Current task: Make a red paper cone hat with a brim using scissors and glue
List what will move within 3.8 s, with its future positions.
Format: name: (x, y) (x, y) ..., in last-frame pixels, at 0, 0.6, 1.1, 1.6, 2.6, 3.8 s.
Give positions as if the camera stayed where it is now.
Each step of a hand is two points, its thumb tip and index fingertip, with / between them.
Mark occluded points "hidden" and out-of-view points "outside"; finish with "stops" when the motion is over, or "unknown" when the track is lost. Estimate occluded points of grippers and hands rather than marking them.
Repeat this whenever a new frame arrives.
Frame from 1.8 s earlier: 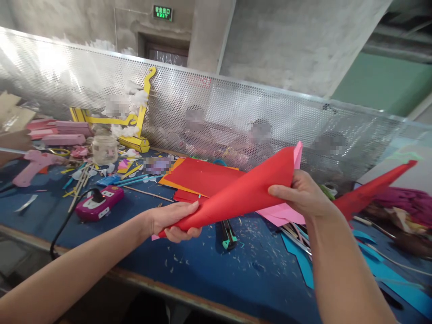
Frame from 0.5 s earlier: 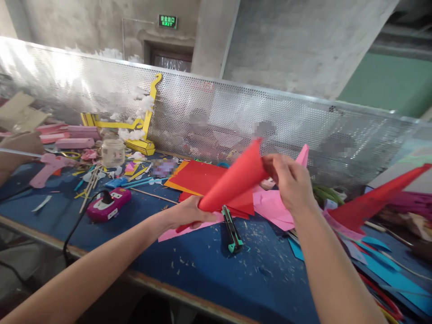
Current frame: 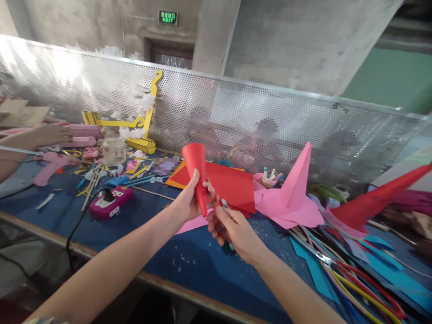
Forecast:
red paper cone: (198, 176) (194, 171) (196, 175) (210, 166) (237, 187) (243, 185)
left hand: (198, 169)/(207, 180) (196, 167)/(207, 179) (197, 172)/(210, 180) (213, 187)/(217, 193) (197, 203)/(199, 197) (222, 215)/(210, 213)
right hand: (214, 206)/(207, 222) (217, 208)/(207, 222) (217, 216)/(216, 210) (246, 201)/(239, 207) (265, 187)/(285, 210) unknown

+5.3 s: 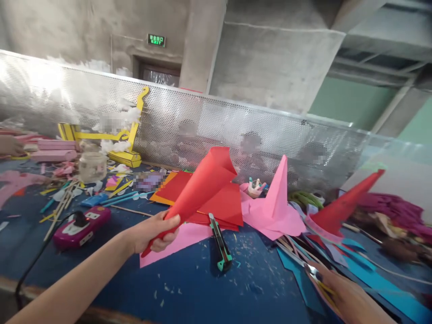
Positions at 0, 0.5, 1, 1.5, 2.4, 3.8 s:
red paper cone: (196, 192) (194, 185) (194, 177) (193, 193) (197, 204) (188, 192)
scissors with yellow and red handles: (320, 280) (309, 277) (294, 273) (272, 267) (271, 278) (262, 257)
left hand: (183, 217)/(174, 231) (174, 225)/(166, 232) (184, 223)/(178, 213) (170, 218)/(171, 209) (154, 213)/(161, 201) (166, 221)/(161, 220)

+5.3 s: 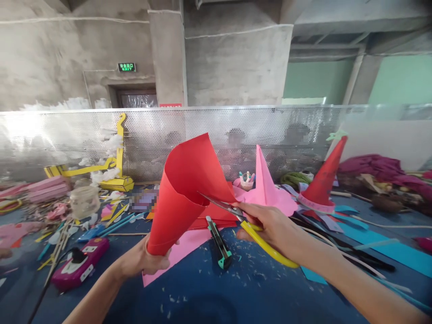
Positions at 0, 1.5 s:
red paper cone: (179, 198) (175, 215)
scissors with yellow and red handles: (248, 225) (242, 218)
left hand: (170, 264)/(174, 247) (144, 231)/(136, 284)
right hand: (236, 232)/(232, 213) (230, 222)/(222, 215)

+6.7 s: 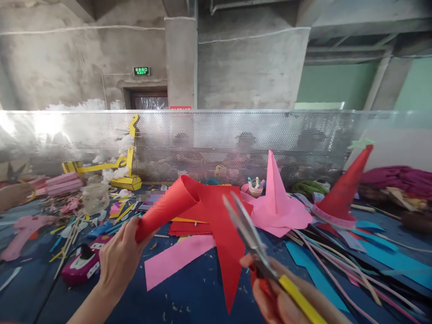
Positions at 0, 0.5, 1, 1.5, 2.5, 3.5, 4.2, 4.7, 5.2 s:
red paper cone: (167, 207) (174, 212) (178, 223) (180, 224) (201, 222) (224, 218) (181, 209) (174, 211) (172, 212)
scissors with yellow and red handles: (269, 270) (253, 261) (240, 253) (248, 255) hidden (280, 230) (264, 266) (277, 267) (287, 277)
pointed red paper offcut: (228, 234) (244, 229) (253, 225) (261, 223) (284, 223) (285, 208) (254, 222) (254, 222) (248, 217)
left hand: (146, 226)/(137, 220) (149, 231)/(141, 226) (156, 243)/(147, 236) (164, 250)/(155, 236) (190, 253)/(187, 245) (215, 235)/(214, 238) (177, 215)/(175, 243) (170, 214)/(169, 242) (167, 214)/(169, 245)

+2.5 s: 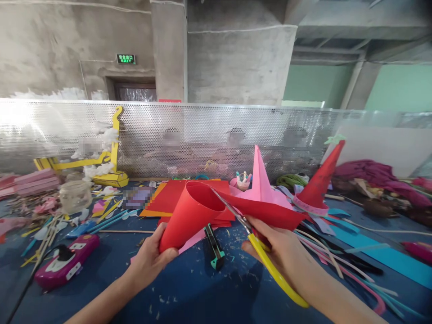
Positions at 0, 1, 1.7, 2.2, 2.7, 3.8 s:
red paper cone: (189, 216) (212, 210) (168, 204) (161, 206) (159, 207) (158, 212)
scissors with yellow and red handles: hidden (264, 219) (250, 253) (261, 253) (270, 259) (270, 259)
pointed red paper offcut: (267, 212) (268, 198) (240, 213) (240, 213) (235, 209) (243, 212)
left hand: (178, 246)/(175, 239) (202, 227)/(202, 230) (164, 210)/(163, 238) (156, 209)/(157, 237) (154, 210)/(156, 240) (154, 211)/(157, 241)

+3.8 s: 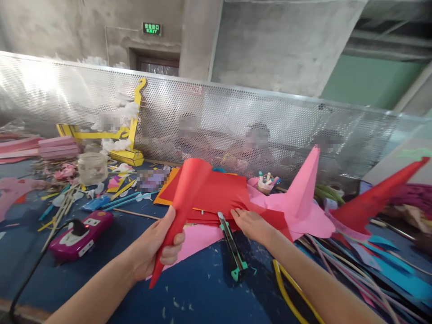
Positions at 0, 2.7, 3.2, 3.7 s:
red paper cone: (181, 207) (156, 187) (158, 187) (160, 183)
pointed red paper offcut: (270, 221) (269, 200) (260, 202) (255, 205)
stack of red and orange paper sheets: (213, 192) (223, 161) (213, 178) (210, 182)
left hand: (177, 205)/(177, 239) (151, 185)/(165, 199) (154, 187)/(166, 202) (152, 187)/(164, 210)
right hand: (245, 222)/(233, 212) (258, 180)/(253, 177) (245, 180)/(243, 179) (233, 188)/(233, 185)

